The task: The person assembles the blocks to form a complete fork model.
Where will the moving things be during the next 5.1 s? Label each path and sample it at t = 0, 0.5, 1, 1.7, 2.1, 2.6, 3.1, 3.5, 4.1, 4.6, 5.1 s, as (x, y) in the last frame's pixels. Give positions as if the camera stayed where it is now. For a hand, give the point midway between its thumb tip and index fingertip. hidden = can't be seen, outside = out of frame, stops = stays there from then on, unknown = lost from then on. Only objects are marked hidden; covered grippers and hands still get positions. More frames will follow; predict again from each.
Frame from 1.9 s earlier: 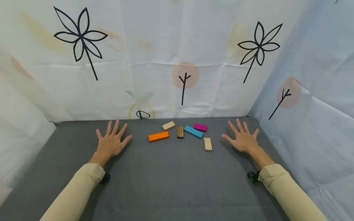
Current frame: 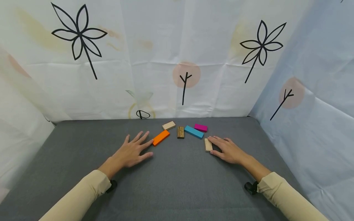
long orange block: (161, 138) (163, 141) (167, 144) (174, 147) (176, 149) (177, 149) (179, 150) (181, 151) (183, 153) (184, 155) (184, 157)
pale wooden block: (209, 145) (207, 149) hidden hidden (196, 163) (192, 168) (189, 170) (187, 170) (186, 172) (186, 174) (186, 176)
left hand: (152, 148) (159, 154) (164, 158) (172, 163) (174, 160) (175, 159) unknown

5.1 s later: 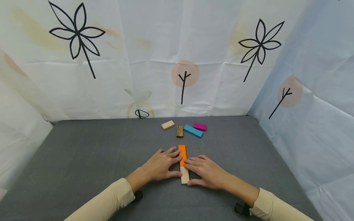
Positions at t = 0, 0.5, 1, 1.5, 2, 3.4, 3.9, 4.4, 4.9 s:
long blue block: (194, 131) (194, 131) (194, 131) (194, 131) (193, 133) (193, 141) (190, 143) (183, 143) (182, 144)
right hand: (184, 176) (184, 177) (186, 173) (196, 140) (197, 142) (198, 148) (196, 150) (189, 150) (188, 151)

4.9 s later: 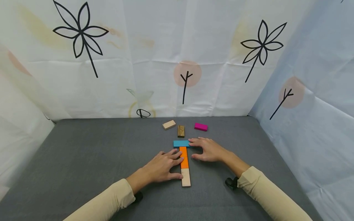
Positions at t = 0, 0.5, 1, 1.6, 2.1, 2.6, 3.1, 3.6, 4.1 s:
right hand: (189, 150) (189, 150) (188, 151) (188, 150) (188, 150) (188, 150) (193, 140) (200, 132) (201, 133)

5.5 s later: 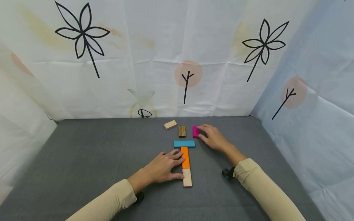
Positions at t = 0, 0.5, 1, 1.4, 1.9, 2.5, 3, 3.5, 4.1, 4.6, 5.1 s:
right hand: (197, 133) (196, 132) (195, 135) (194, 136) (194, 136) (189, 132) (182, 133) (184, 136) stops

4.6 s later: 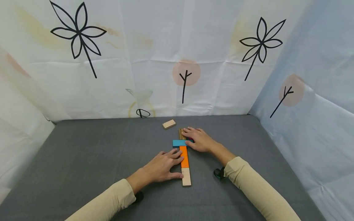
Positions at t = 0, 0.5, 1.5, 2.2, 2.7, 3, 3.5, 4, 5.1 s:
pale wooden block: (169, 124) (169, 124) (169, 124) (169, 124) (169, 124) (169, 124) (169, 124) (169, 125) (169, 132)
right hand: (183, 138) (183, 138) (187, 154) (187, 158) stops

